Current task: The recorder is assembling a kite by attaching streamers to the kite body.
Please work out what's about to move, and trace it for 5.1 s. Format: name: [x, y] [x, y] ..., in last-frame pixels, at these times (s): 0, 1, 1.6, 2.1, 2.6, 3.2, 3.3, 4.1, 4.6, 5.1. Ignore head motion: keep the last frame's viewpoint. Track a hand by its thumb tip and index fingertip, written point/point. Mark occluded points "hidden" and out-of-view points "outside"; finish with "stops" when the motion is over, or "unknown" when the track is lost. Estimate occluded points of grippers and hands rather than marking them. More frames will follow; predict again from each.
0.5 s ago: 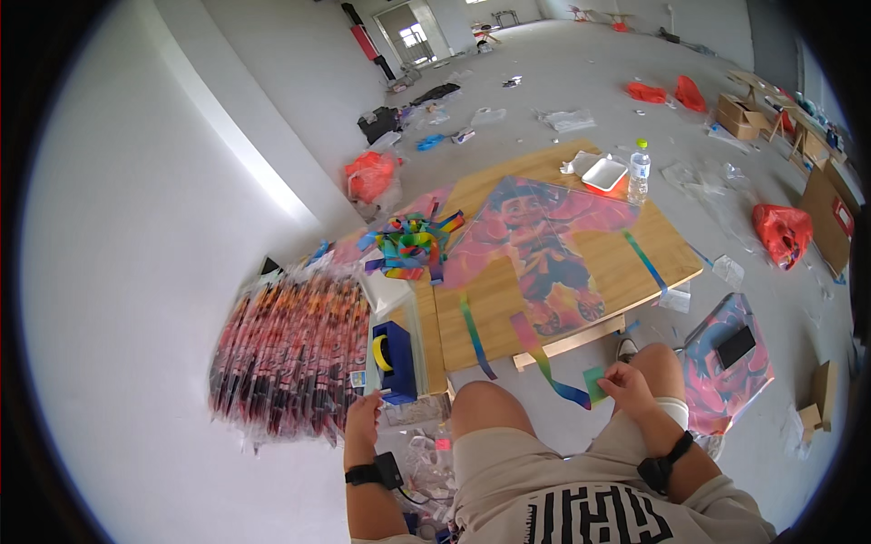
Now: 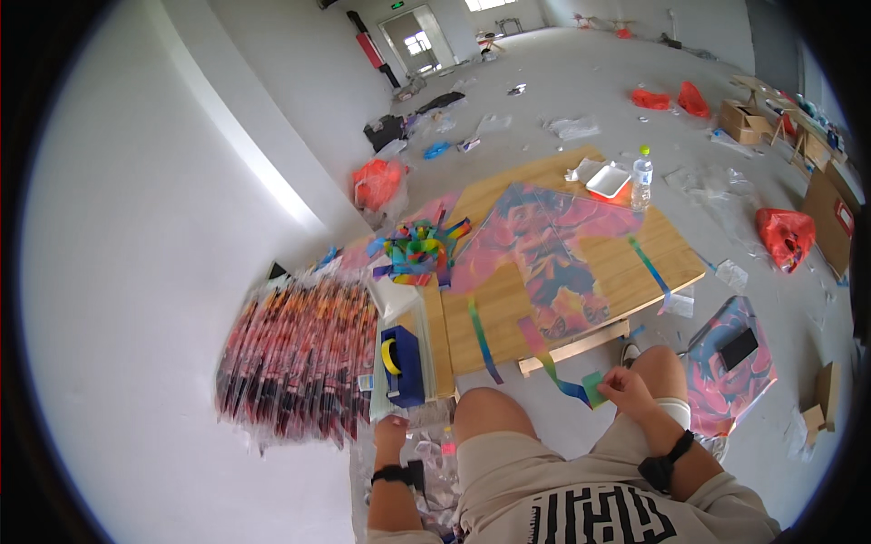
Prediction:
rainbow streamer with green and pink ends: [574, 390] [562, 422] [569, 405] [584, 396] [577, 399] [577, 398] [577, 398] [574, 403] [580, 404] [585, 399]
left hand: [411, 416]/[407, 419] [553, 394]/[549, 379] [571, 414]/[552, 359] [554, 393]/[578, 391] [550, 382]/[572, 381] [548, 382]/[567, 379] [548, 382]/[567, 379] [555, 386]/[567, 382] [576, 399]/[572, 375] [580, 385]/[577, 378]
right hand: [600, 389]/[604, 386] [575, 430]/[575, 423] [580, 417]/[582, 406] [588, 402]/[590, 398] [585, 405]/[585, 401] [585, 405]/[584, 402] [585, 405]/[583, 402] [580, 409]/[582, 408] [582, 408]/[586, 410] [589, 406]/[592, 406]

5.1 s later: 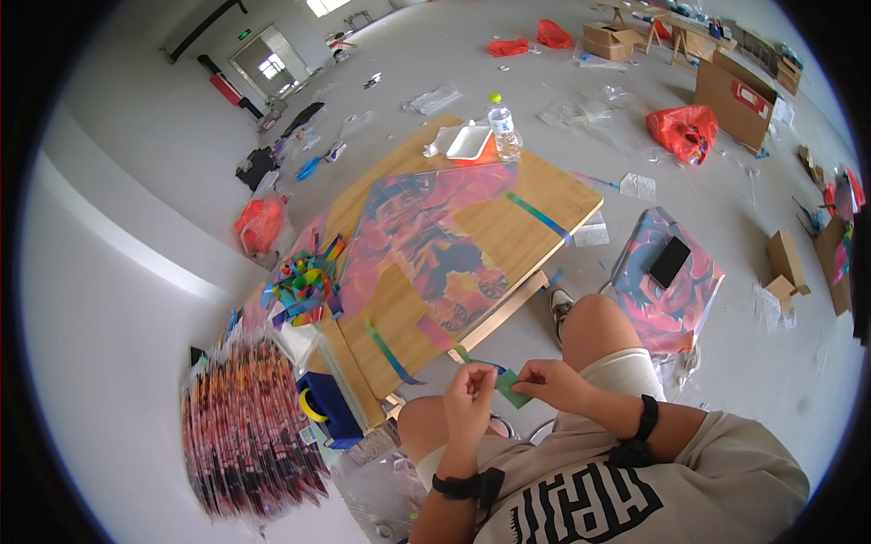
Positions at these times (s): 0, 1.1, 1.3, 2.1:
rainbow streamer with green and pink ends: [508, 385] [493, 340] [487, 335] [491, 328]
left hand: [494, 375]/[489, 367] [481, 326]/[479, 321] [477, 323]/[474, 320] [476, 311]/[472, 310]
right hand: [516, 390]/[520, 387] [500, 344]/[503, 345] [495, 340]/[500, 343] [503, 331]/[511, 337]

